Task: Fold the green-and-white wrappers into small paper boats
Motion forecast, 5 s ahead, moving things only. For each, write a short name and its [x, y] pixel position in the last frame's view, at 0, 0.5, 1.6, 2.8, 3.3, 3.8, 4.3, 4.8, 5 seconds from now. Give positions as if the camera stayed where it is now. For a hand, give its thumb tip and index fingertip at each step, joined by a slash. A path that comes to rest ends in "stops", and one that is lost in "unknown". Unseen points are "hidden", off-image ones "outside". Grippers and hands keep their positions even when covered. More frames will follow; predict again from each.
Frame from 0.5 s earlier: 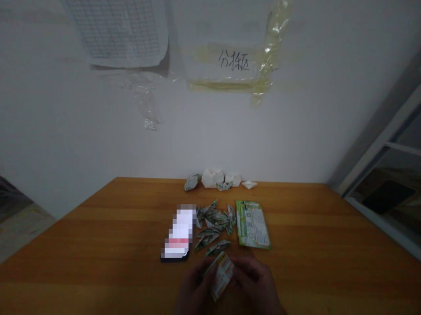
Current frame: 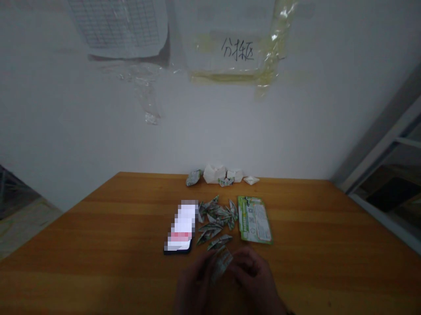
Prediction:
green-and-white printed paper wrapper: [222, 264] [223, 267] [228, 273] [226, 267] [224, 269] [223, 269] [224, 271] [225, 268] [223, 267]
left hand: [215, 260]/[219, 255] [217, 269]/[222, 259] [223, 266]/[229, 263] [219, 263]/[225, 259] [217, 269]/[225, 263] [215, 276]/[226, 264] [217, 271]/[225, 263] [218, 262]/[221, 262] [220, 259]/[221, 259]
right hand: [229, 266]/[234, 262] [231, 263]/[236, 267] [234, 268]/[232, 258] [234, 262]/[232, 265] [232, 269]/[236, 276] [235, 264]/[240, 272] [233, 261]/[233, 272] [235, 265]/[236, 277] [232, 264]/[232, 271]

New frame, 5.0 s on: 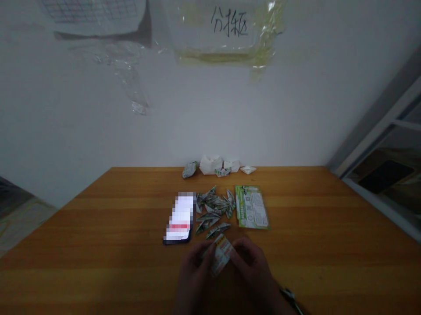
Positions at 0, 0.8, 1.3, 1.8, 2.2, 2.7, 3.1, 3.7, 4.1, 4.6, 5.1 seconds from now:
green-and-white printed paper wrapper: [221, 254] [226, 262] [223, 255] [224, 259] [224, 262] [227, 259] [223, 260] stops
left hand: [218, 247]/[219, 247] [226, 253]/[229, 249] [219, 247]/[223, 246] [226, 253]/[226, 247] [222, 249]/[225, 248] [225, 252]/[228, 247] [221, 249]/[224, 249] [219, 247]/[220, 256] [218, 246]/[219, 254] [216, 245]/[218, 251] [218, 247]/[220, 255]
right hand: [230, 251]/[230, 257] [226, 262]/[222, 248] [225, 263]/[223, 262] [235, 253]/[230, 257] [233, 254]/[228, 259] [237, 247]/[233, 255] [234, 249]/[230, 257] [232, 252]/[230, 261] [229, 251]/[230, 252] [223, 255]/[219, 253] [226, 253]/[223, 259]

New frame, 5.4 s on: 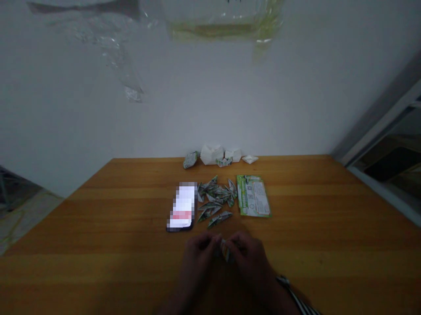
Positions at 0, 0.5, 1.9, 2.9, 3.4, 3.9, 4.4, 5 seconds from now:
right hand: [227, 242]/[227, 250] [229, 242]/[230, 253] [234, 238]/[232, 223] [229, 255]/[214, 238] [225, 244]/[222, 247] [224, 245]/[223, 251] [224, 245]/[227, 256] [226, 246]/[223, 245]

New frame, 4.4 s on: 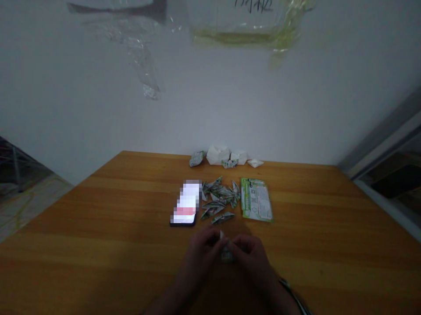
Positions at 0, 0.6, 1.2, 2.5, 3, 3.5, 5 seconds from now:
green-and-white printed paper wrapper: [226, 249] [223, 245] [232, 235] [229, 235] [228, 239] [228, 245] [227, 243]
left hand: [224, 236]/[223, 247] [221, 237]/[220, 243] [223, 243]/[229, 228] [230, 240]/[224, 228] [224, 233]/[224, 239] [228, 241]/[227, 239] [227, 243]/[235, 246]
right hand: [226, 243]/[228, 254] [228, 245]/[224, 244] [244, 238]/[235, 230] [236, 233]/[238, 240] [231, 239]/[233, 246] [235, 242]/[234, 240] [230, 240]/[230, 243]

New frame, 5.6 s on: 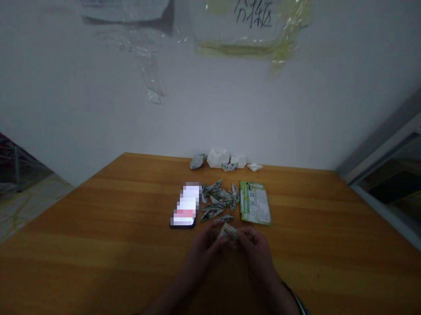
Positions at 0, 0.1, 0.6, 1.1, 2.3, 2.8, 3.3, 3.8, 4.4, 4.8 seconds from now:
green-and-white printed paper wrapper: [228, 233] [226, 233] [225, 236] [232, 241] [230, 235] [230, 237] [230, 240] [229, 244] [227, 243] [226, 240]
left hand: [226, 236]/[226, 223] [222, 232]/[224, 225] [224, 234]/[228, 229] [226, 244]/[230, 236] [227, 245]/[228, 222] [229, 248]/[229, 222] [226, 256]/[229, 228] [222, 238]/[228, 257] [224, 241]/[226, 236] [227, 251]/[226, 231]
right hand: [236, 231]/[235, 236] [233, 235]/[231, 232] [228, 241]/[224, 227] [229, 250]/[224, 252] [230, 243]/[221, 248] [232, 243]/[222, 253] [232, 247]/[223, 239] [239, 238]/[231, 228] [231, 249]/[227, 234] [232, 253]/[229, 230]

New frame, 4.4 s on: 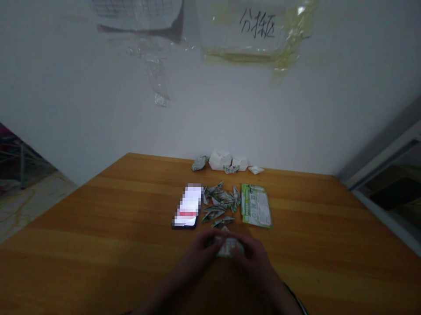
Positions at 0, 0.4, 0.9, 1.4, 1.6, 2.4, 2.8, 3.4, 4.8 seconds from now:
green-and-white printed paper wrapper: [228, 244] [227, 242] [227, 241] [228, 242] [226, 243] [227, 237] [231, 236] [230, 240] [228, 246]
left hand: [225, 242]/[226, 238] [228, 252]/[227, 233] [226, 247]/[226, 233] [225, 241]/[225, 236] [221, 232]/[223, 229] [226, 244]/[226, 230] [223, 241]/[228, 227] [226, 251]/[231, 227] [224, 242]/[225, 250]
right hand: [232, 250]/[228, 236] [233, 255]/[230, 231] [233, 253]/[230, 232] [234, 242]/[230, 234] [236, 240]/[231, 230] [234, 245]/[233, 236] [237, 242]/[236, 233] [236, 241]/[235, 241] [231, 256]/[230, 241]

